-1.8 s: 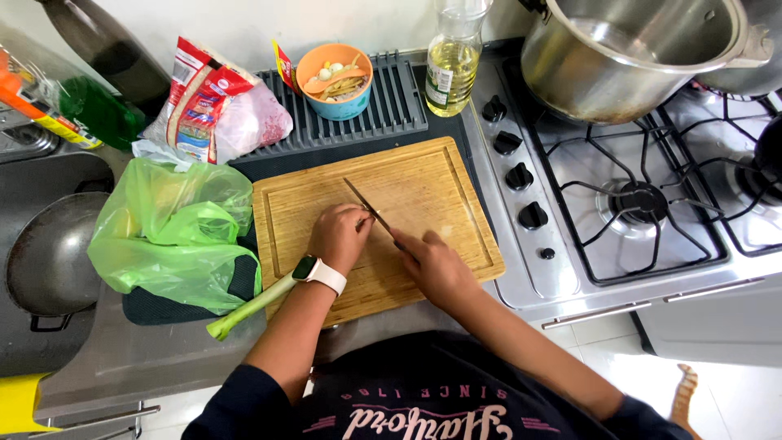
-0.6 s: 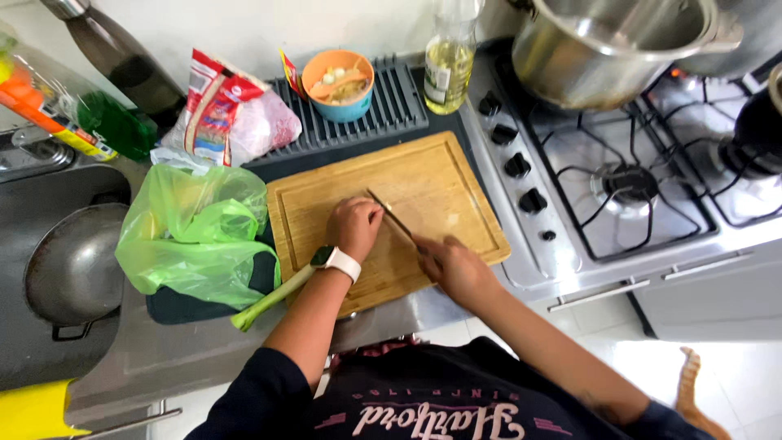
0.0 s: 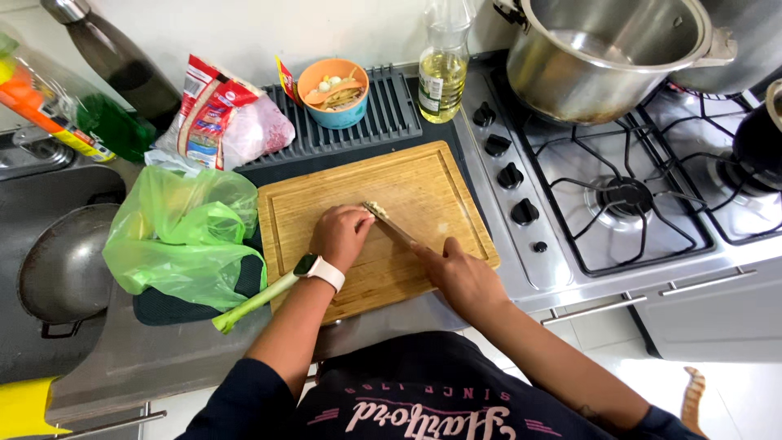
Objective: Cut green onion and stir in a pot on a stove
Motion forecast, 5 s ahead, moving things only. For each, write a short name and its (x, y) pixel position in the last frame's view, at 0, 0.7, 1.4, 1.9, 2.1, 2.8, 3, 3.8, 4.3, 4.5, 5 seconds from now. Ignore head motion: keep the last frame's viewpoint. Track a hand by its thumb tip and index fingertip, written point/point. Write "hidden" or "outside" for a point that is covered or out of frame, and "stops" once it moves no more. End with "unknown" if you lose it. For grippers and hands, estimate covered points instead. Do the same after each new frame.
green onion stalk: (276, 290) (284, 283) (301, 263) (301, 263) (301, 263) (301, 263) (301, 263) (301, 263) (285, 271) (283, 277) (286, 295)
small green-handled knife: (413, 243) (442, 251) (452, 321) (441, 403) (436, 414) (418, 369) hidden hidden hidden hidden hidden
large blue chef's knife: hidden hidden hidden hidden hidden (378, 409) (378, 409) outside (422, 239) (410, 225) (405, 222)
wooden cutlery drawer: hidden hidden (356, 371) (356, 357) (357, 370) outside outside outside outside hidden hidden
left hand: (370, 220)/(370, 217) (370, 222)/(366, 213) (357, 330)/(356, 330) (362, 380)/(358, 361) (364, 395)/(358, 381) outside outside/(367, 432) (343, 372)/(347, 360) (365, 224)/(364, 214) (368, 220)/(366, 221) (377, 222)/(369, 224)
right hand: (430, 269)/(416, 250) (465, 282)/(453, 267) (467, 328)/(456, 308) (455, 429)/(452, 393) (453, 436)/(449, 408) (421, 384)/(420, 365) (407, 353)/(409, 336) outside (446, 279)/(440, 248) (436, 262)/(425, 228) (430, 257)/(416, 224)

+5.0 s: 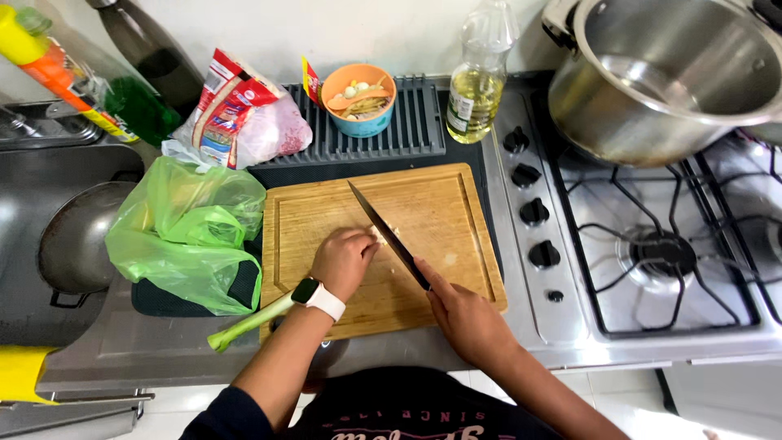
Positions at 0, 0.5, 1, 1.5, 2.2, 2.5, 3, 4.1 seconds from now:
large blue chef's knife: (406, 257) (388, 248) (382, 253) (399, 258) (380, 247) (387, 262) (395, 275) (397, 273)
right hand: (428, 297)/(419, 258) (413, 288)/(400, 256) (408, 294)/(397, 262) (423, 302)/(415, 269) (406, 288)/(393, 252) (411, 297)/(399, 263) (428, 321)/(417, 284) (426, 319)/(415, 283)

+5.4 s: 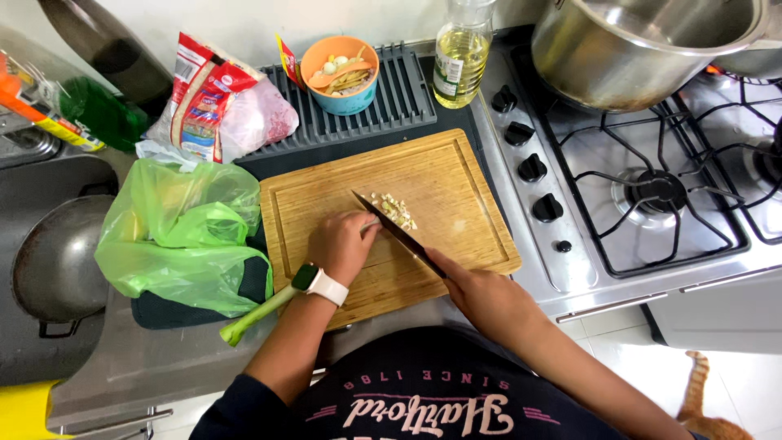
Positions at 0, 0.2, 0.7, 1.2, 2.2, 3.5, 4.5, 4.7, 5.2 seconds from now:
green onion stalk: (281, 298) (279, 300) (278, 300) (277, 300) (250, 300) hidden hidden hidden hidden
large blue chef's knife: (413, 246) (416, 240) (400, 237) (404, 245) (467, 226) (771, 1) outside (769, 35) outside
left hand: (374, 229)/(372, 221) (374, 229)/(374, 222) (374, 229)/(370, 221) (372, 229)/(368, 219) (353, 229)/(348, 215) outside outside outside outside
right hand: (450, 283)/(429, 251) (452, 283)/(435, 250) (434, 276)/(414, 243) (441, 284)/(419, 252) (494, 264)/(482, 227) (775, 54)/outside outside outside outside

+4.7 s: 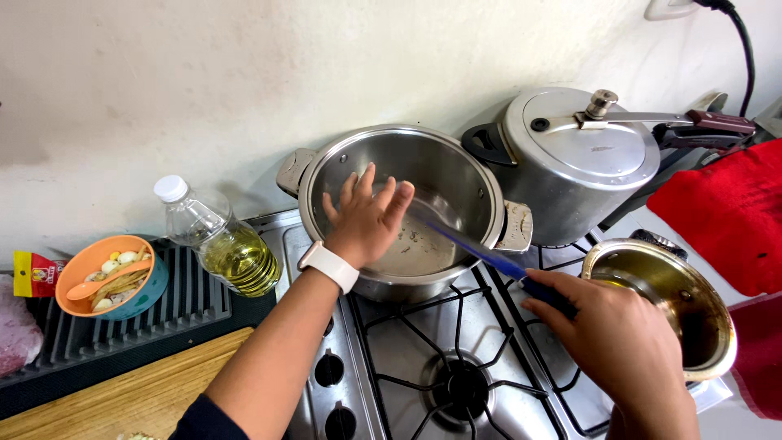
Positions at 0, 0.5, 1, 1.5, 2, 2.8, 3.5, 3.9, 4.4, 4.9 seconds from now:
large blue chef's knife: (495, 260) (494, 248) (504, 261) (437, 339) outside outside outside outside outside (415, 360)
chopped green onion pieces: outside outside outside outside outside outside outside outside (176, 424) (357, 235)
left hand: (412, 192)/(394, 181) (421, 205)/(408, 202) (423, 207)/(406, 210) (287, 402)/(274, 370) outside outside outside outside outside/(144, 430) (400, 295)/(329, 228)
right hand: (531, 301)/(536, 275) (523, 283)/(529, 261) (541, 296)/(543, 273) (465, 372)/(464, 340) outside/(235, 433) outside outside outside outside (444, 375)/(434, 335)

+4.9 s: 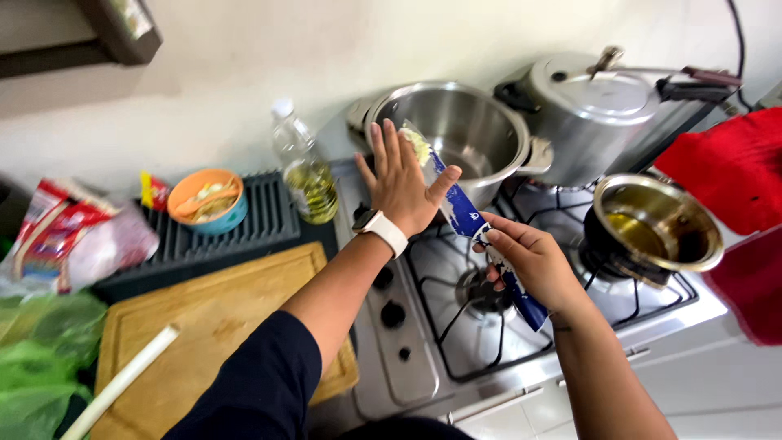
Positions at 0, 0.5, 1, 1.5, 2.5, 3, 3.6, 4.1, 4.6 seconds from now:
large blue chef's knife: (467, 220) (490, 174) (499, 182) (514, 178) (518, 185) (333, 274) (298, 297) stops
chopped green onion pieces: (418, 147) (446, 120) (444, 126) (437, 139) (423, 165) stops
clear plastic cooking oil bottle: (305, 174) (305, 174) (305, 174) (305, 174) (305, 174) (305, 174) (305, 174) (315, 164) (344, 166)
white bottle cap: (282, 109) (282, 109) (282, 109) (282, 109) (282, 109) (282, 109) (282, 109) (304, 124) (396, 130)
left hand: (456, 173)/(399, 138) (485, 159)/(442, 127) (482, 148)/(458, 126) (475, 148)/(427, 135) (428, 134)/(427, 134) (194, 203)/(187, 208) (292, 213)/(259, 181) (339, 176)/(306, 153) (365, 182)/(355, 136)
right hand: (487, 236)/(477, 217) (512, 182)/(503, 170) (527, 188)/(510, 173) (546, 197)/(528, 174) (541, 218)/(538, 188) (378, 300)/(359, 281) (289, 141)/(294, 121) (302, 137)/(307, 124) (408, 134)/(395, 142)

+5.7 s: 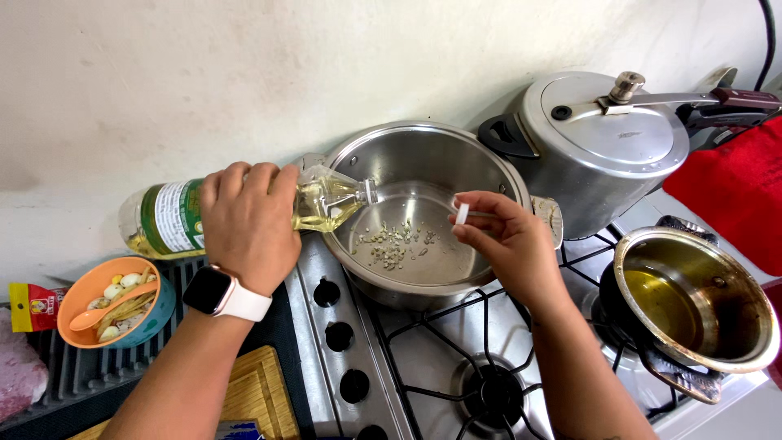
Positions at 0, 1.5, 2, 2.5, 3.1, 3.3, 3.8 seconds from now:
clear plastic cooking oil bottle: (244, 211) (263, 208) (274, 234) (276, 277) (210, 260) (213, 250) (246, 241)
white bottle cap: (462, 214) (459, 217) (430, 214) (308, 255) (167, 193) (164, 179) (220, 179)
left hand: (280, 223)/(288, 174) (287, 221)/(298, 171) (297, 256)/(286, 199) (290, 303)/(273, 247) (240, 267)/(167, 243) (236, 252)/(167, 234) (268, 251)/(198, 234)
right hand: (457, 230)/(463, 196) (454, 235)/(457, 202) (428, 234)/(429, 197) (311, 268)/(296, 251) (303, 305)/(321, 307) (347, 353)/(352, 354) (362, 349)/(361, 344)

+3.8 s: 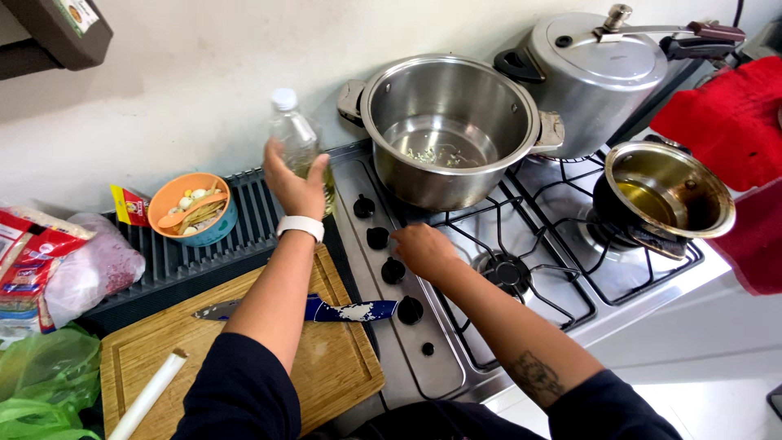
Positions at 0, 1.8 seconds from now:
clear plastic cooking oil bottle: (302, 156) (283, 170)
white bottle cap: (283, 99) (239, 114)
right hand: (399, 246)/(397, 243) (358, 208)/(356, 210)

